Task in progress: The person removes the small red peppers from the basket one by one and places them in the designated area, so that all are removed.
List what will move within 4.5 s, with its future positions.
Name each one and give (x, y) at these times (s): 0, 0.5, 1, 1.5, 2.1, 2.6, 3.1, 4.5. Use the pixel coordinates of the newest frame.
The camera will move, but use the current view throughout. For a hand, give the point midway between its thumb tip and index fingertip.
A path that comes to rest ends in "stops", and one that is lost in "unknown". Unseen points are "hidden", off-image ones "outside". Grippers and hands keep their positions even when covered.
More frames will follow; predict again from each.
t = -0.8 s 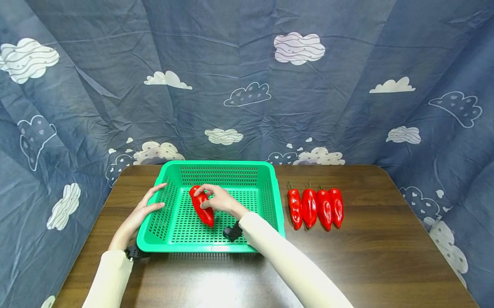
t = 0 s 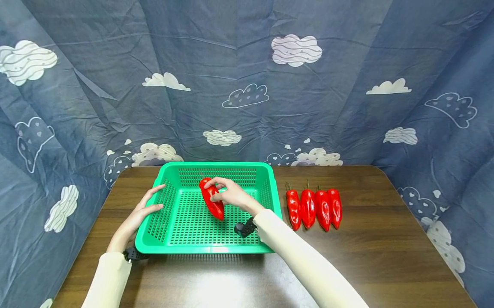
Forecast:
red pepper: (212, 198) (223, 194) (232, 192) (242, 189) (254, 188) (266, 187) (278, 188) (304, 195)
right hand: (216, 193) (227, 189) (236, 185) (245, 182) (257, 180) (271, 179) (283, 180) (309, 186)

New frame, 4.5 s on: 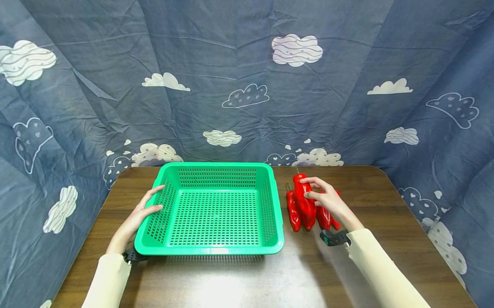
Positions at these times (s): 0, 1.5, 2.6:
red pepper: (304, 196) (334, 200) (352, 208)
right hand: (310, 187) (340, 191) (357, 198)

